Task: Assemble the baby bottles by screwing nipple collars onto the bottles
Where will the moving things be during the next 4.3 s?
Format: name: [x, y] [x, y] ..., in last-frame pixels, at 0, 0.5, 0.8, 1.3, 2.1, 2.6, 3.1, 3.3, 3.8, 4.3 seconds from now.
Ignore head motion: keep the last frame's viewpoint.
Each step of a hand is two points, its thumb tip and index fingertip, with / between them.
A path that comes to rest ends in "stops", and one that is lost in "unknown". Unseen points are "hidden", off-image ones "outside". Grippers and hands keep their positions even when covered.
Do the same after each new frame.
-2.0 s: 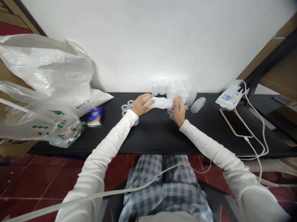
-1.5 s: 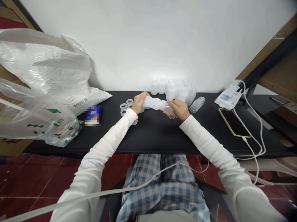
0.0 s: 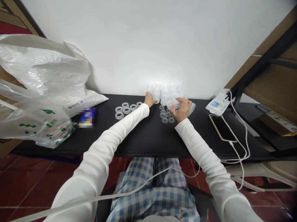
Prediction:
clear dome bottle cap: [174, 105] [160, 114] [161, 115] [164, 110] [157, 112] [152, 111] [153, 111] [153, 110] [151, 113] [147, 116]
translucent screw collar ring: [169, 105] [157, 113] [157, 113] [161, 109] [154, 110] [150, 108] [154, 108] [153, 107] [151, 110] [149, 113]
left hand: [157, 102]/[153, 95] [139, 116]/[142, 107] [140, 111]/[143, 106] [162, 115]/[161, 113] [154, 107]/[149, 113] [149, 105]/[145, 108] [153, 106]/[151, 109] [152, 106]/[150, 110] [151, 104]/[147, 111] [152, 104]/[146, 112]
right hand: [172, 105]/[174, 99] [160, 112]/[160, 107] [160, 112]/[160, 107] [164, 107]/[167, 105] [153, 109]/[157, 110] [155, 113]/[150, 112] [154, 112]/[155, 103] [155, 111]/[155, 102] [158, 114]/[149, 114] [158, 118]/[149, 121]

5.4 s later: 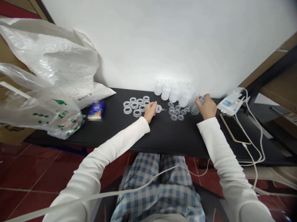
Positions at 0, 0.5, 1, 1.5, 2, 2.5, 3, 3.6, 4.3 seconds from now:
translucent screw collar ring: [158, 109] [161, 106] [166, 104] [166, 108] [160, 106] [157, 107] [154, 104] hidden hidden
clear silicone nipple: [162, 109] [166, 106] [169, 105] [169, 109] [179, 101] [164, 107] hidden hidden hidden
left hand: [159, 100]/[154, 107] [161, 98]/[157, 106] [167, 107]/[164, 107] [168, 107]/[167, 106] [163, 107]/[160, 105] [158, 109]/[157, 108] [155, 107]/[153, 102] [150, 107]/[153, 104] [155, 109]/[157, 108]
right hand: [197, 99]/[203, 98] [184, 102]/[187, 97] [168, 108]/[167, 105] [169, 110]/[169, 111] [178, 104]/[176, 100] [165, 107]/[164, 105] [159, 108]/[156, 103] [161, 110]/[157, 110] [161, 111]/[159, 109]

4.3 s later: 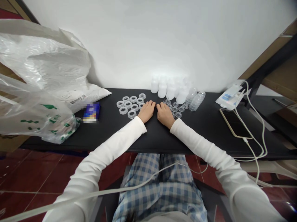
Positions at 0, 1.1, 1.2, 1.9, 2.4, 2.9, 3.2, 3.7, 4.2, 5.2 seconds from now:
translucent screw collar ring: hidden [155, 105] [154, 104] [153, 101] [154, 101] [158, 101] [159, 102] [149, 98] [150, 99] [159, 102]
left hand: [152, 108]/[154, 106] [155, 108]/[157, 103] [154, 108]/[155, 102] [149, 96]/[150, 100] [151, 96]/[151, 100] [156, 98]/[156, 101] [158, 101]/[156, 100] [149, 97]/[146, 98] [149, 98]/[147, 99] [158, 102]/[159, 100]
right hand: [158, 110]/[156, 107] [169, 110]/[168, 109] [171, 110]/[168, 109] [157, 104]/[156, 102] [157, 104]/[155, 103] [160, 102]/[160, 99] [161, 100]/[163, 99] [159, 109]/[159, 107] [160, 108]/[161, 109] [161, 102]/[164, 103]

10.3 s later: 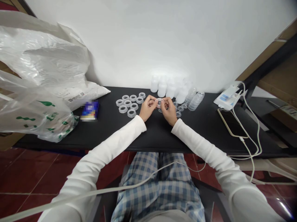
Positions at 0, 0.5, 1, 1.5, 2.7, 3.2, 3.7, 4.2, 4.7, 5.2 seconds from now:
right hand: [160, 100]/[161, 103] [159, 101]/[161, 104] [160, 102]/[162, 104] [159, 102]/[161, 104] [159, 102]/[161, 103] [159, 101]/[162, 103] [159, 101]/[162, 102] [158, 103]/[162, 101] [159, 102]/[162, 102] [157, 105]/[161, 99]

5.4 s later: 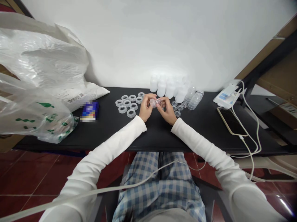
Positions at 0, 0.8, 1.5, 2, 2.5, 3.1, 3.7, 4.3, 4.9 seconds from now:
frosted white baby bottle: [154, 84] [154, 84] [153, 84] [150, 90] [152, 97] [153, 99] [150, 99] stops
translucent screw collar ring: [154, 102] [163, 98] [165, 98] [166, 96] [165, 95] [164, 98] [161, 100] stops
clear silicone nipple: [157, 102] [166, 101] [169, 99] [169, 98] [170, 96] [168, 98] [165, 100] stops
left hand: [157, 101]/[154, 99] [151, 96]/[150, 89] [153, 88]/[149, 85] [153, 95]/[146, 93] [152, 102]/[148, 93] [153, 102]/[148, 94] [146, 93]/[145, 97] stops
right hand: [157, 104]/[158, 100] [163, 103]/[166, 100] [166, 100]/[170, 98] [166, 99]/[169, 95] [168, 98]/[170, 94] [170, 100]/[166, 99] [167, 101]/[163, 100] [166, 102]/[162, 101] [163, 103]/[162, 98]

